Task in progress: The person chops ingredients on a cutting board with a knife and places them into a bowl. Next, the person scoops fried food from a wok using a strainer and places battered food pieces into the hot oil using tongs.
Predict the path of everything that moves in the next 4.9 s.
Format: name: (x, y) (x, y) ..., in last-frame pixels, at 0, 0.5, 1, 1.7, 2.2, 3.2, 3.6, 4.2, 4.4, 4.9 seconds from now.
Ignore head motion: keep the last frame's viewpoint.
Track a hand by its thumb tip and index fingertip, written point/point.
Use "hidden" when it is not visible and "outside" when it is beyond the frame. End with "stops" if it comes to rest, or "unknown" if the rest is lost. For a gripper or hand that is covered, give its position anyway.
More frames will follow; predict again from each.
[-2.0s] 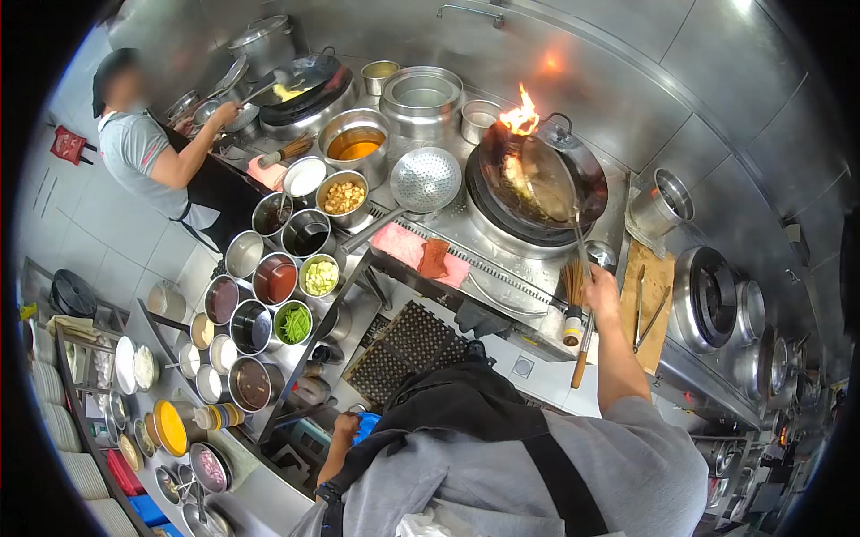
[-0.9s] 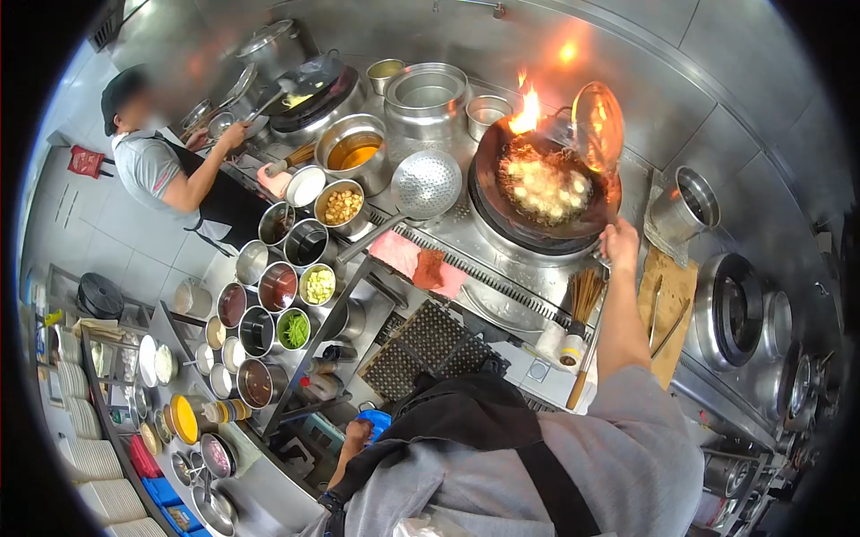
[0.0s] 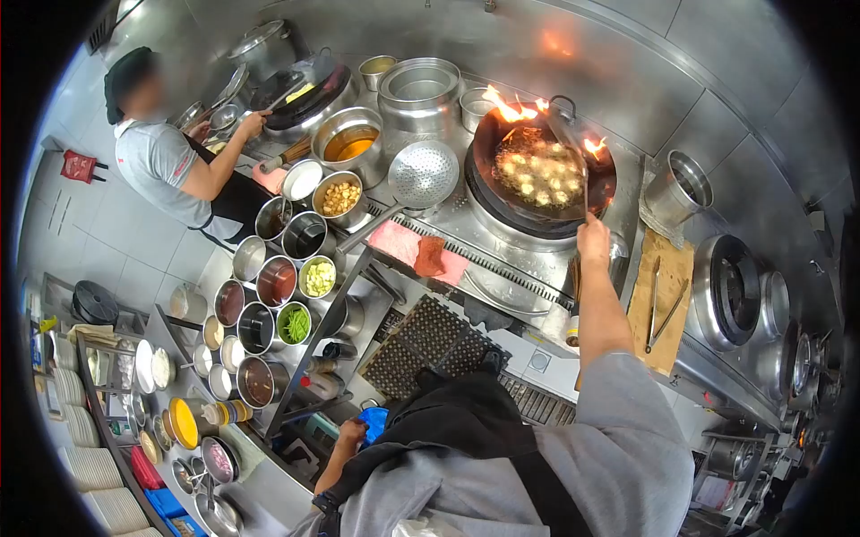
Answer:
wire mesh strainer: (567, 145) (546, 175) stops
left hand: (368, 421)/(366, 419) (385, 418)/(385, 417) (403, 456)/(396, 453) (462, 316)/(460, 307) (535, 220)/(531, 213) (534, 220)/(526, 211) (531, 220)/(524, 212) (532, 219)/(526, 212) (535, 219)/(528, 211) (477, 328)/(470, 324)
right hand: (586, 220)/(587, 211) (541, 288)/(541, 286) (534, 350)/(534, 355) unknown

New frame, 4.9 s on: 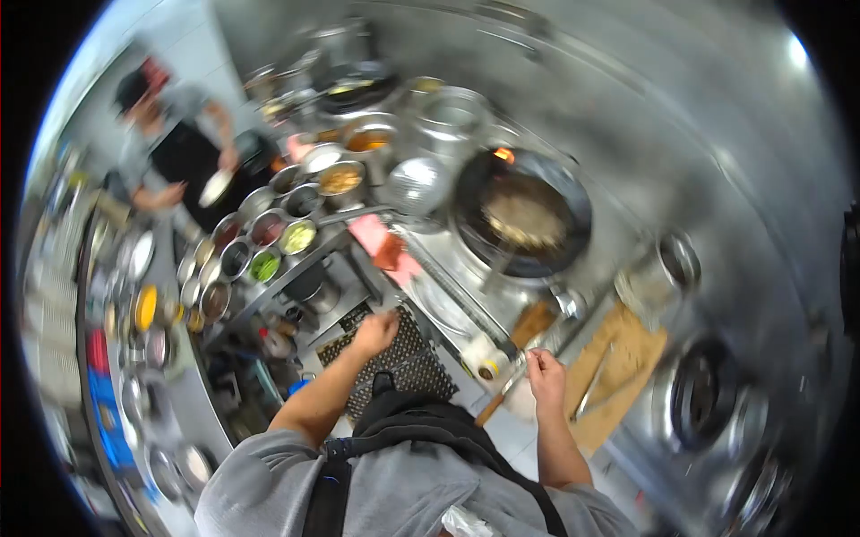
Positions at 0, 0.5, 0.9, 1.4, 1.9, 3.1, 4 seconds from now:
wire mesh strainer: (521, 215) (522, 203) (571, 204) (597, 217) (536, 191) (587, 211) (523, 180)
batch of golden fried food pieces: (523, 226) (523, 226) (523, 226) (523, 226) (498, 202) (495, 207) (485, 198)
left hand: (396, 321)/(393, 316) (299, 459)/(299, 461) (295, 342)/(298, 343) (303, 392)/(306, 391) (291, 350)/(292, 350) (302, 393)/(303, 389) (308, 381)/(308, 385)
right hand: (528, 353)/(529, 353) (470, 286)/(493, 273) (528, 290)/(541, 274) (562, 294)/(562, 291) (502, 251)/(500, 249) (552, 298)/(556, 291) (501, 262)/(499, 258)

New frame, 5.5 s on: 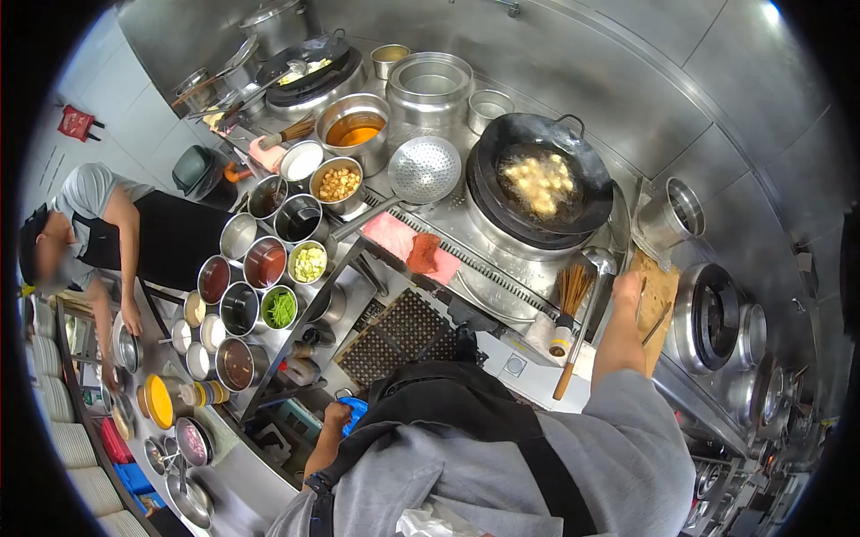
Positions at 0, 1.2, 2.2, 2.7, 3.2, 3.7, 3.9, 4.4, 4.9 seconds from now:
wire mesh strainer: (619, 226) (581, 179) (521, 143) (443, 148) (582, 177) (513, 137) (464, 121) (594, 141) (547, 147)
batch of golden fried food pieces: (539, 183) (539, 183) (504, 155) (419, 195) (421, 188) (422, 186) (423, 185) (412, 180) (413, 178)
left hand: (351, 402)/(352, 410) (360, 227)/(349, 222) (389, 246)/(393, 242) (387, 258)/(390, 256) (383, 253)/(385, 251) (379, 249)/(384, 245) (378, 246)/(382, 244) (377, 232)/(378, 233) (376, 230)/(378, 231)
right hand: (625, 272)/(628, 273) (593, 273)/(589, 274) (549, 262)/(545, 260) (519, 268)/(519, 253) (595, 280)/(592, 276) (547, 259)/(542, 254) (526, 246)/(521, 235) (598, 249)/(597, 241) (550, 219)/(547, 218)

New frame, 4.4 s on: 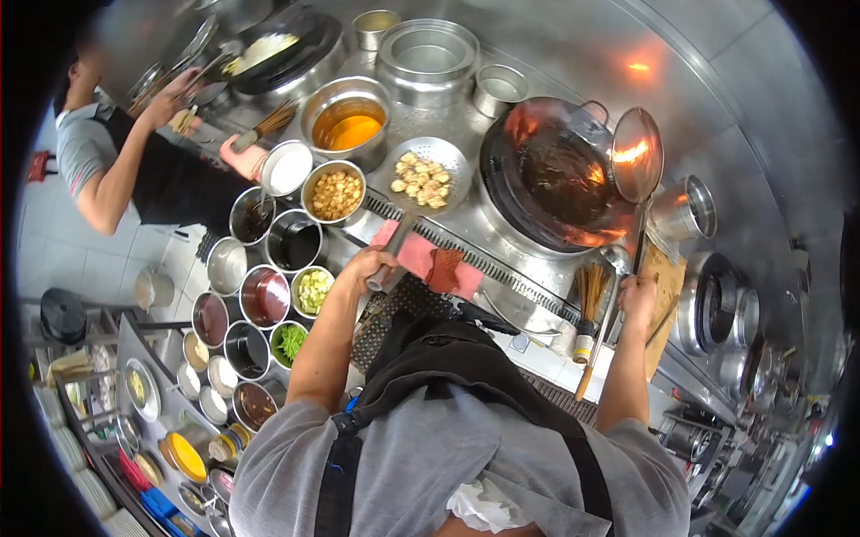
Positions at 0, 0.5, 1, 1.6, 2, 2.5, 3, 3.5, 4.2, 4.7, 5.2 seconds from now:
wire mesh strainer: (637, 156) (582, 154) (666, 156) (669, 159) (709, 203) (697, 202) stops
perforated steel skimmer: (427, 176) (425, 172) (425, 174) (428, 177) (429, 176) (426, 176) (427, 175) (422, 183) (401, 271) (274, 430) outside
batch of golden fried food pieces: (421, 180) (420, 176) (419, 177) (425, 181) (425, 180) (422, 180) (422, 180) (418, 196) (403, 321) (293, 484) outside
left hand: (394, 259)/(395, 258) (392, 255)/(393, 252) (394, 254)/(394, 254) (411, 258)/(412, 263) (416, 260)/(417, 264) (416, 264)/(413, 266) (413, 264)/(409, 262) (432, 257)/(429, 259) (454, 393)/(454, 392) (401, 510)/(374, 491) outside
right hand: (631, 274)/(630, 263) (582, 234)/(578, 233) (648, 250)/(648, 243) (666, 268)/(663, 271) (694, 255)/(692, 259) (575, 356)/(571, 346) (526, 356)/(528, 349) (529, 347)/(533, 338) (455, 367)/(447, 361) (357, 505)/(363, 506) outside

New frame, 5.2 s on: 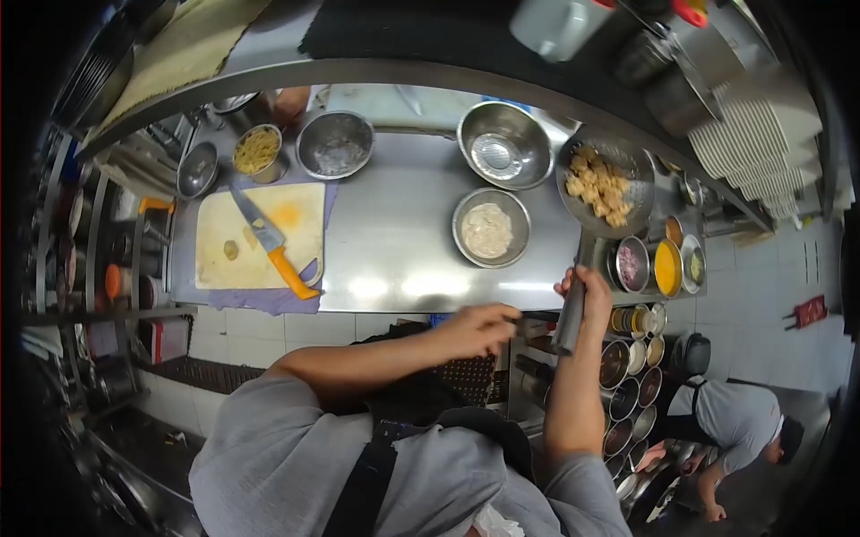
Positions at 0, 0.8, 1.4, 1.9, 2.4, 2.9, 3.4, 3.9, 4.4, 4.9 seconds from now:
perforated steel skimmer: (606, 180) (622, 197) (599, 489) (555, 533) stops
steel bowl of white battered food: (490, 228) (490, 228) (490, 228) (490, 228) (490, 228) (490, 228) (510, 222) (534, 475) (525, 507) (548, 512)
batch of golden fried food pieces: (598, 187) (510, 145) (510, 145) (510, 145) (510, 145) (510, 145) (510, 145) hidden hidden hidden
left hand: (509, 328)/(515, 315) (465, 317)/(470, 302) (542, 410)/(552, 404) (486, 413)/(493, 406) (414, 333)/(412, 328) (489, 339)/(487, 341) (485, 232)/(487, 234) (532, 469)/(533, 466) (530, 500)/(530, 500) (555, 497)/(555, 493)
right hand: (582, 266)/(578, 268) (596, 286)/(596, 284) (556, 509)/(553, 505) (553, 524)/(553, 522) (578, 534)/(584, 532) outside (511, 519)/(511, 514) outside outside outside

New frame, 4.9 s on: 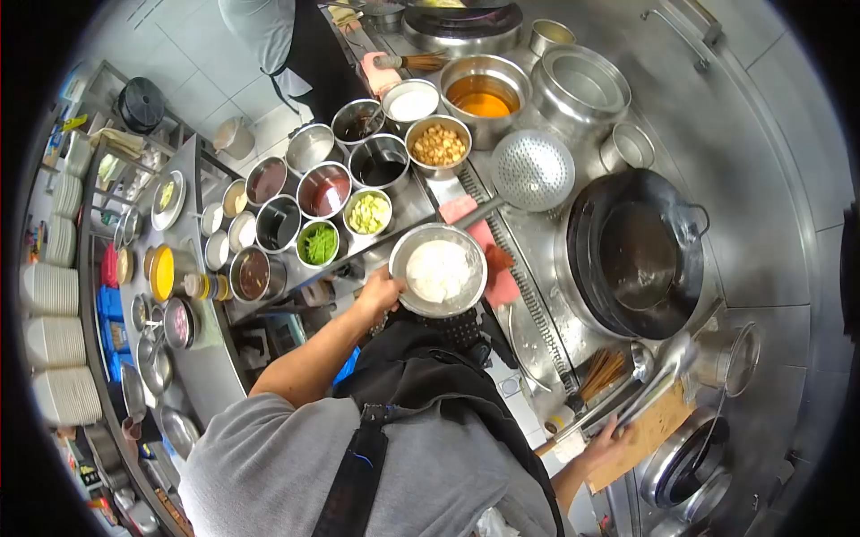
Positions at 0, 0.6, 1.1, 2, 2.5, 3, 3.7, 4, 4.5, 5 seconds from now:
metal tongs: (642, 389) (535, 131) (581, 177) (555, 276) (569, 292) (581, 310) (609, 304) (669, 300) (690, 270) (576, 286)
steel bowl of white battered food: (438, 270) (335, 189) (336, 160) (483, 172) (503, 191) (519, 198) (523, 186) (522, 197) (496, 188) (508, 182)
white battered food piece: hidden hidden hidden hidden hidden hidden (549, 168) (619, 171) (636, 213) (636, 213)
left hand: (403, 282)/(407, 271) (315, 214)/(321, 200) (315, 182)/(323, 173) (452, 171)/(457, 164) (470, 186)/(474, 180) (487, 189)/(489, 185) (493, 178)/(494, 175) (492, 189)/(498, 186) (465, 185)/(474, 180) (474, 177)/(482, 172)
right hand: (612, 414)/(627, 415) (500, 106)/(510, 96) (523, 149)/(543, 143) (555, 278)/(573, 253) (581, 307)/(596, 284) (588, 331)/(613, 307) (614, 328)/(634, 310) (669, 321)/(686, 308) (684, 280)/(699, 278) (579, 300)/(599, 274)

